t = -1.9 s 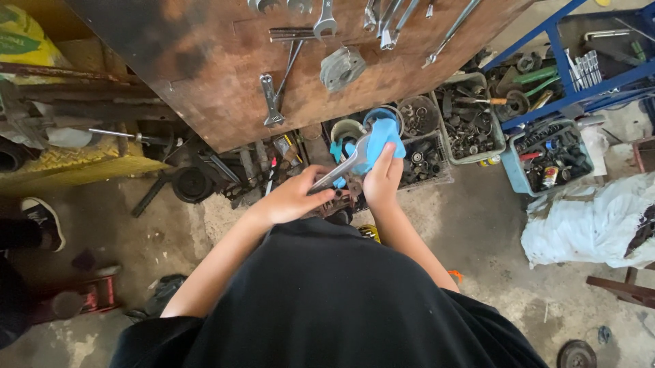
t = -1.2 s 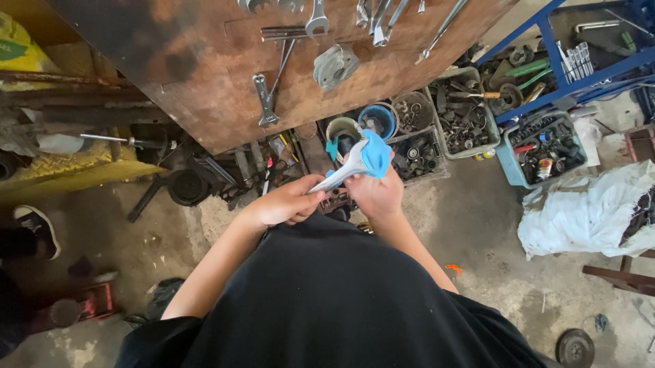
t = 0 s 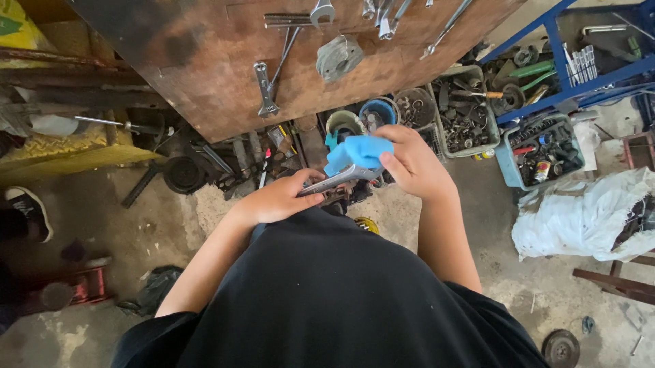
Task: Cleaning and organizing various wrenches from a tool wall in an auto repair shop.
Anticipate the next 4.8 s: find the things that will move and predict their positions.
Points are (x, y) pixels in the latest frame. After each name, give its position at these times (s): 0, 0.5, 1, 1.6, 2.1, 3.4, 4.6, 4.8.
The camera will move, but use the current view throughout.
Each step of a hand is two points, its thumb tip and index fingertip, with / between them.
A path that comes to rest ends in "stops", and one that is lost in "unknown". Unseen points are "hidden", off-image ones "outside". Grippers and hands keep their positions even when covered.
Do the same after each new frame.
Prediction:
large silver combination wrench: (315, 188) (316, 188) (322, 187) (345, 172) (379, 162) (408, 136) (416, 146) (428, 147)
blue cleaning cloth: (359, 153) (361, 156) (368, 160) (390, 147) (426, 148) (441, 143) (441, 156) (440, 160)
left hand: (322, 198)/(322, 178) (326, 196)/(322, 176) (330, 196)/(326, 174) (355, 179)/(347, 160) (391, 168)/(382, 152) (415, 145)/(410, 133) (425, 155)/(418, 138) (436, 156)/(429, 136)
right hand: (381, 156)/(373, 155) (361, 169)/(383, 164) (377, 167)/(377, 167) (402, 154)/(412, 149) (437, 156)/(432, 149) (465, 147)/(443, 128) (455, 161)/(457, 132) (449, 159)/(441, 133)

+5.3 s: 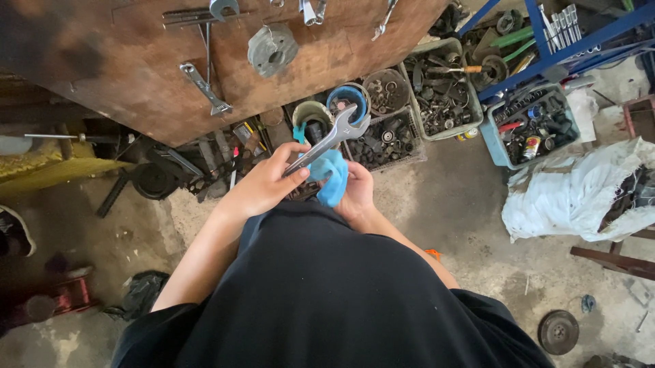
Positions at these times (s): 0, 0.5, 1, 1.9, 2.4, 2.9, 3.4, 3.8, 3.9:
large silver combination wrench: (303, 160) (305, 159) (312, 157) (328, 118) (316, 91) (253, 117) (222, 120) (224, 118) (224, 125)
blue cleaning cloth: (331, 175) (348, 172) (340, 156) (344, 91) (294, 120) (274, 76) (220, 115) (195, 161) (211, 168)
left hand: (307, 172)/(306, 150) (309, 171)/(309, 150) (318, 166)/(308, 149) (303, 167)/(315, 168) (263, 159)/(273, 165) (227, 166)/(238, 176) (192, 169)/(203, 179) (201, 171)/(212, 179) (185, 167)/(205, 160)
right hand: (350, 158)/(330, 154) (351, 173)/(339, 164) (342, 150)/(334, 144) (350, 68)/(339, 79) (299, 102)/(292, 103) (280, 43)/(264, 74) (231, 80)/(223, 116) (189, 147)/(192, 146) (205, 152)/(205, 153)

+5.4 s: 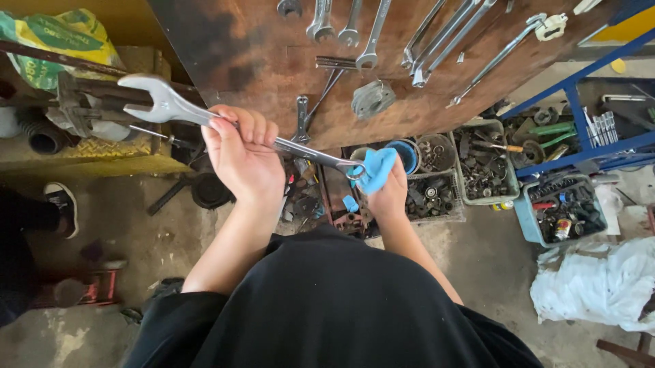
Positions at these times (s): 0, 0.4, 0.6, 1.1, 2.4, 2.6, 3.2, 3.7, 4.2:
large silver combination wrench: (251, 134) (258, 134) (274, 137) (290, 138) (363, 143) (354, 136) (402, 126) (427, 126) (420, 139)
blue cleaning cloth: (376, 170) (370, 177) (371, 182) (382, 171) (423, 164) (461, 142) (401, 111) (436, 111) (432, 123)
left hand: (217, 117)/(231, 119) (217, 116)/(233, 119) (222, 113)/(238, 118) (250, 120)/(266, 122) (402, 147)/(399, 141) (380, 170)/(378, 171) (413, 179)/(406, 176) (427, 190)/(430, 188) (413, 163)/(417, 163)
right hand: (379, 159)/(369, 156) (370, 156)/(363, 162) (371, 172)/(368, 179) (388, 157)/(385, 173) (450, 156)/(433, 150) (488, 135)/(471, 130) (419, 110)/(407, 113) (435, 111)/(427, 113) (431, 127)/(423, 125)

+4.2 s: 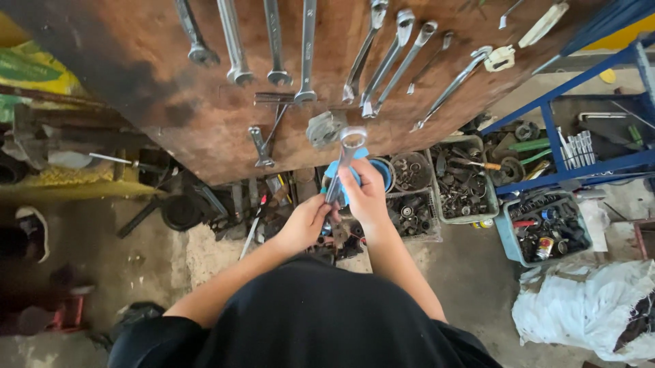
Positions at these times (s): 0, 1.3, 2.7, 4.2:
large silver combination wrench: (337, 184) (334, 181) (349, 208) (265, 198)
blue cleaning cloth: (346, 169) (330, 200) (346, 221) (322, 82)
slimmer silver combination wrench: (308, 41) (308, 41) (322, 65) (330, 50)
left hand: (330, 209)/(336, 208) (318, 200)/(320, 194) (321, 77)/(320, 79) (263, 205)/(262, 201)
right hand: (344, 173)/(338, 170) (332, 190)/(324, 184) (349, 210)/(342, 209) (326, 65)/(322, 65)

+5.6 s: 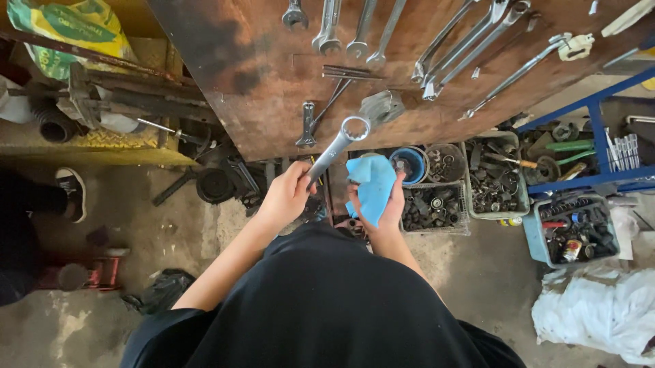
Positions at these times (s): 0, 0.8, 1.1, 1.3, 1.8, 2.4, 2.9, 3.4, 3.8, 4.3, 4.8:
large silver combination wrench: (310, 176) (315, 204) (326, 197) (348, 200) (326, 199) (379, 200) (372, 214) (401, 214) (375, 213) (405, 209) (378, 198)
blue cleaning cloth: (372, 184) (382, 197) (395, 197) (403, 186) (396, 208) (434, 193) (435, 230) (463, 208) (435, 228) (467, 202) (440, 204)
left hand: (308, 177)/(311, 173) (315, 206)/(319, 201) (322, 200)/(326, 194) (343, 201)/(349, 197) (329, 200)/(334, 200) (377, 200)/(383, 197) (382, 223)/(388, 218) (403, 213)/(410, 213) (383, 219)/(395, 220) (407, 210)/(413, 205) (383, 200)/(388, 198)
right hand: (404, 171)/(378, 161) (401, 181)/(378, 179) (401, 185)/(381, 185) (435, 187)/(405, 171) (407, 184)/(395, 200) (465, 179)/(444, 178) (427, 208)/(433, 224) (482, 190)/(461, 194) (430, 198)/(431, 217) (483, 182)/(462, 193) (450, 176)/(442, 197)

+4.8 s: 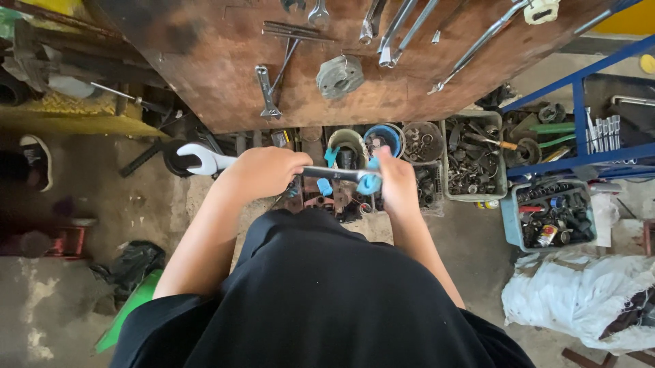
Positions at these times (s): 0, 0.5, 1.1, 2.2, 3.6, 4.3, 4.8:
large silver combination wrench: (290, 169) (257, 164) (269, 147) (243, 168) (312, 160) (163, 136) (163, 144)
blue cleaning cloth: (369, 181) (342, 180) (338, 153) (268, 144) (264, 179) (244, 190) (266, 205)
left hand: (294, 171)/(303, 170) (260, 168)/(279, 161) (266, 149)/(280, 143) (239, 167)/(250, 161) (230, 142)/(230, 119) (140, 90)/(139, 105) (132, 93)/(137, 112)
right hand: (381, 150)/(373, 174) (352, 144)/(345, 165) (355, 154)/(338, 147) (292, 159)/(281, 141) (292, 156)/(272, 165) (232, 200)/(244, 193) (261, 195)/(258, 201)

